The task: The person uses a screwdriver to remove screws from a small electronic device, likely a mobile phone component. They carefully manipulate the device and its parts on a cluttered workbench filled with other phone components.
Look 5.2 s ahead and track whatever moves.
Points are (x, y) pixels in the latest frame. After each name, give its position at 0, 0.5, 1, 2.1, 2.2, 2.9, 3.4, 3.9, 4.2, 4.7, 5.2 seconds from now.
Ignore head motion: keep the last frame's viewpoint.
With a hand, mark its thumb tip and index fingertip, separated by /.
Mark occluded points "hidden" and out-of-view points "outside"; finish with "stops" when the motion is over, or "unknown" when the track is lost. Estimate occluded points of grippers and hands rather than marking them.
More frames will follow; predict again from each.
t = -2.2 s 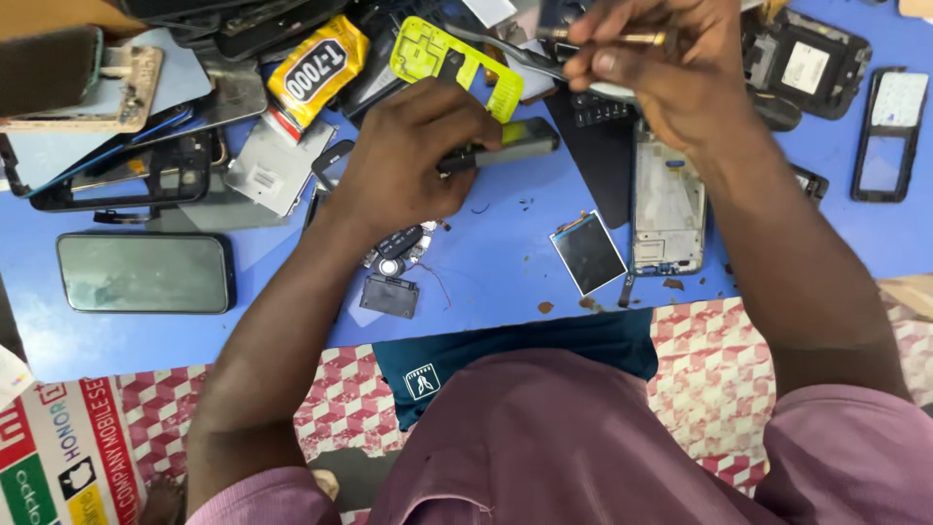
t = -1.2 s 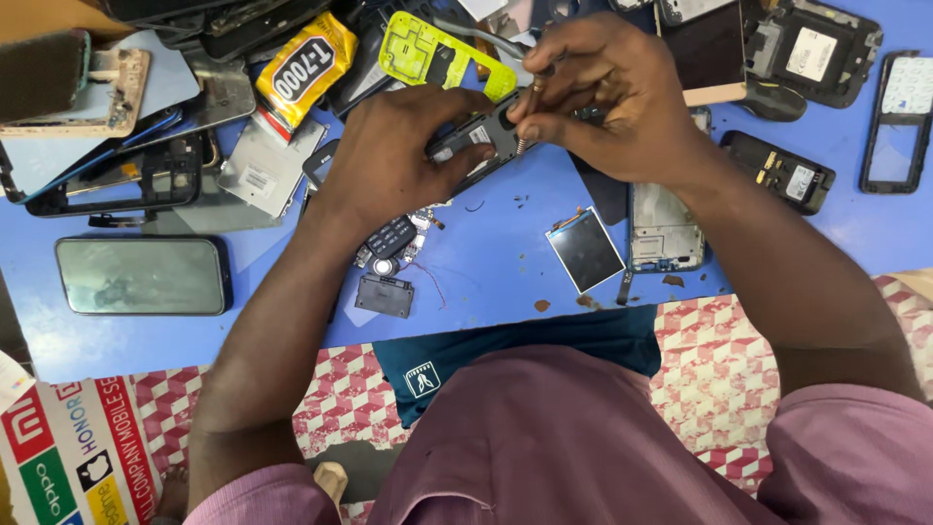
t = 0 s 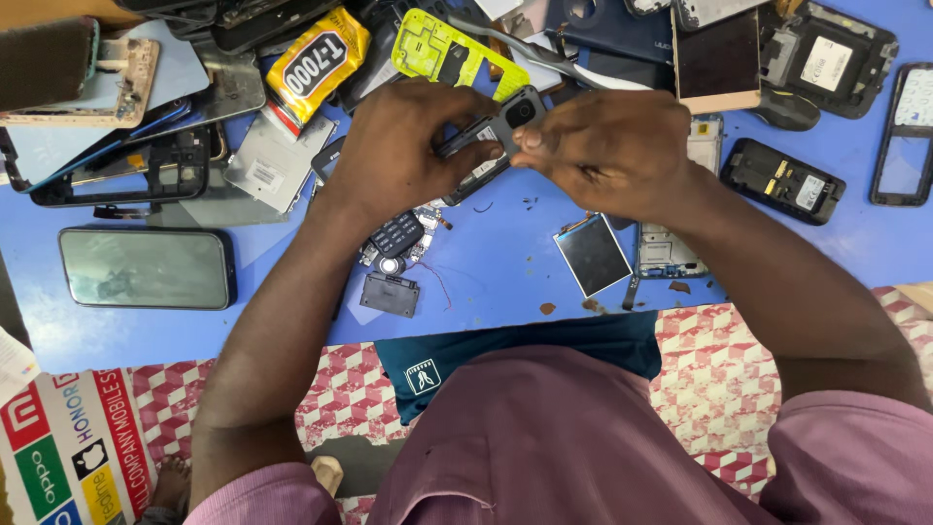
thin brass-coloured screwdriver: (526, 140) (536, 156) (537, 150) (523, 142) (526, 143) (527, 165) (532, 144) (533, 164) (530, 135) (530, 159) (535, 140)
right hand: (521, 155)/(548, 146) (518, 172)/(550, 166) (506, 166)/(552, 163) (515, 178)/(533, 146) (503, 163)/(528, 141) (530, 163)/(542, 173) (522, 156)/(550, 147) (542, 162)/(554, 175) (510, 151)/(533, 129) (538, 167)/(551, 157) (535, 143)/(566, 147)

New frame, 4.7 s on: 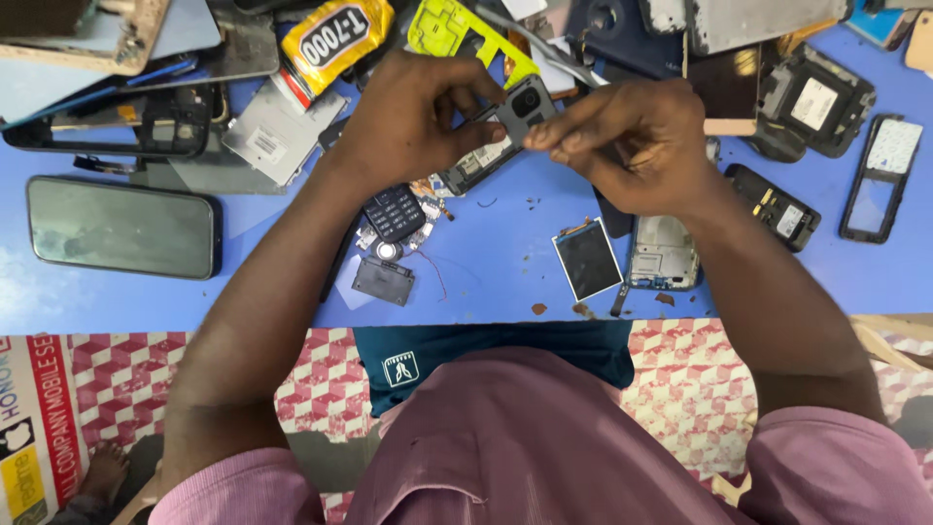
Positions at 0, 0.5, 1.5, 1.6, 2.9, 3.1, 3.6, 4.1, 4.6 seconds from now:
thin brass-coloured screwdriver: (555, 144) (562, 126) (557, 130) (557, 131) (559, 120) (557, 132) (560, 122) stops
right hand: (561, 153)/(578, 143) (560, 129)/(594, 134) (560, 141)/(574, 126) (553, 150)/(576, 136) (536, 131)/(568, 106) (550, 140)/(568, 130) (540, 149)/(569, 115) (555, 137)/(582, 109) (557, 142)/(585, 112)

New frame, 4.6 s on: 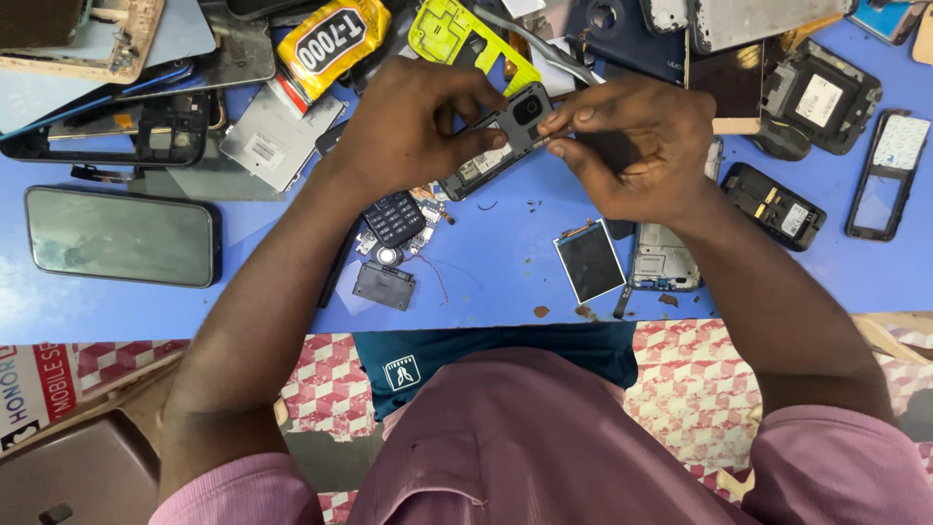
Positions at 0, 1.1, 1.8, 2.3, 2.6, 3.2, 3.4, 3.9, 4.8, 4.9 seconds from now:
thin brass-coloured screwdriver: (564, 127) (552, 141) (547, 142) (552, 132) (543, 140) (545, 135) (546, 145) (552, 145) (545, 148) (541, 136)
left hand: (498, 145)/(500, 108) (504, 198)/(505, 123) (501, 196)/(508, 122) stops
right hand: (556, 143)/(585, 114) (536, 164)/(565, 136) (530, 160)/(559, 139) (534, 152)/(567, 125) (530, 164)/(568, 131) (524, 161)/(552, 126) (531, 160)/(550, 139) (541, 162)/(566, 139) (535, 164)/(548, 139) (536, 180)/(560, 140)

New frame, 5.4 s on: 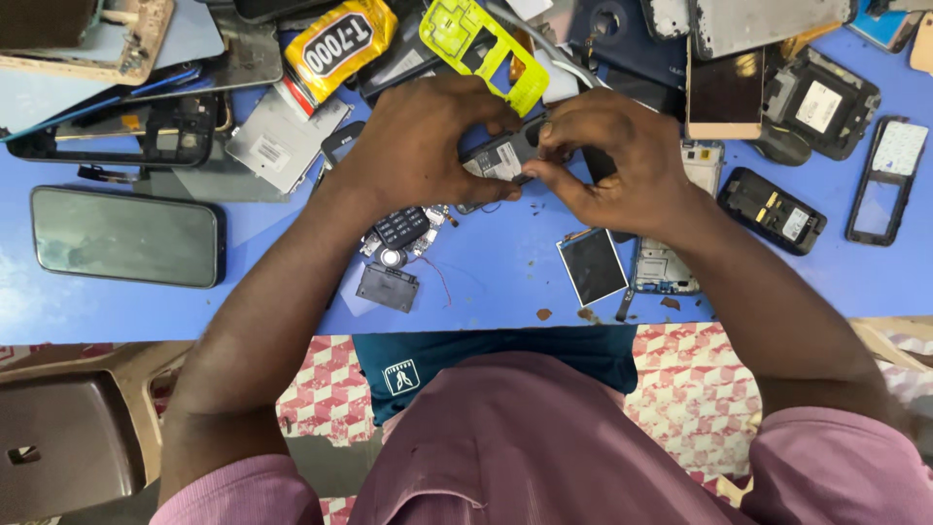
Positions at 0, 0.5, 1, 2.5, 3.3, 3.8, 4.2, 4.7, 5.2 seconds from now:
thin brass-coloured screwdriver: (547, 140) (550, 147) (550, 139) (624, 101) (660, 69) (605, 99) (583, 100) (556, 112) (540, 113)
left hand: (503, 192)/(511, 127) (505, 197)/(513, 126) (509, 195)/(512, 124) (505, 184)/(539, 128) (518, 168)/(523, 131) (507, 161)/(513, 122) (511, 165)/(514, 124) (508, 167)/(508, 127) (502, 169)/(507, 133)
right hand: (529, 162)/(555, 128) (537, 167)/(555, 134) (540, 169)/(558, 127) (592, 120)/(677, 83) (635, 72)/(748, 38) (572, 120)/(643, 79) (557, 123)/(616, 88) (536, 132)/(575, 105) (531, 128)/(564, 86)

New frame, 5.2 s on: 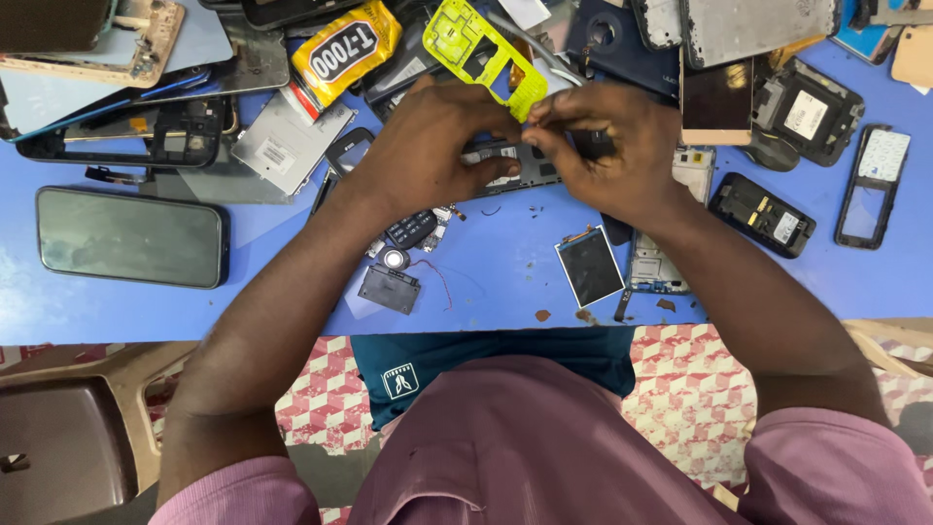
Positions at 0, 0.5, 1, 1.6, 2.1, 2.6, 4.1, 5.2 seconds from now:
thin brass-coloured screwdriver: (542, 118) (542, 109) (542, 122) (544, 110) (545, 115) (537, 118) (544, 107) (548, 100)
right hand: (533, 133)/(566, 92) (530, 130)/(561, 87) (538, 129)/(564, 103) (534, 128)/(555, 103) (528, 141)/(560, 102) (535, 133)/(544, 103) (537, 127)/(553, 88) (534, 137)/(569, 90)

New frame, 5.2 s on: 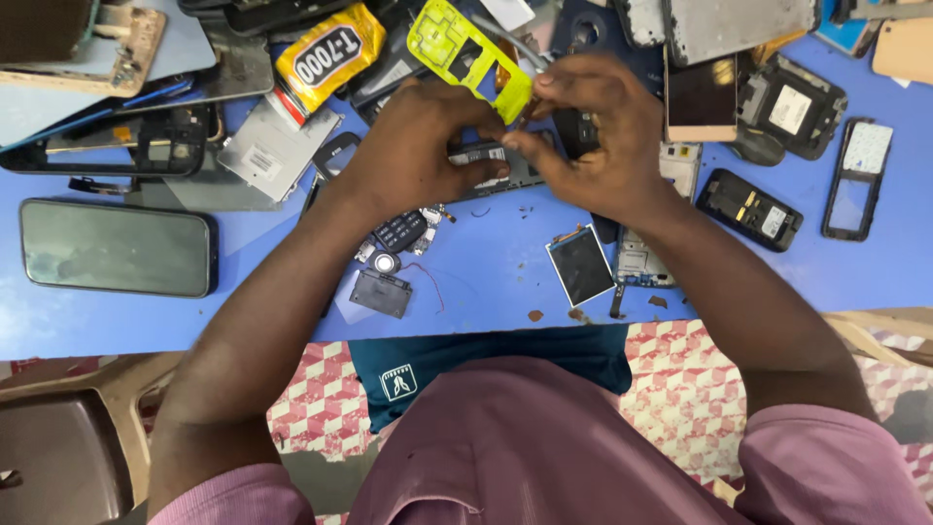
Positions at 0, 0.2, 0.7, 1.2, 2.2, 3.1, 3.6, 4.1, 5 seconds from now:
small dark grey phone body: (494, 165) (492, 163) (492, 167) (495, 168) (495, 169) (494, 173) (497, 174) (496, 173) (519, 185)
thin brass-coloured screwdriver: (534, 101) (531, 99) (522, 104) (528, 104) (533, 97) (528, 108) (537, 109) (551, 110) (616, 64)
left hand: (496, 175)/(492, 137) (497, 173)/(495, 135) (499, 174)/(498, 138) (497, 178)/(497, 140) (497, 177)/(497, 139) (501, 178)/(494, 147) (497, 218)/(505, 146) (496, 215)/(498, 148) (488, 201)/(529, 184)
right hand: (521, 138)/(554, 91) (522, 116)/(544, 70) (523, 127)/(541, 84) (517, 127)/(531, 78) (518, 123)/(542, 68) (522, 133)/(537, 85) (531, 131)/(549, 84) (542, 134)/(568, 88) (603, 70)/(686, 18)

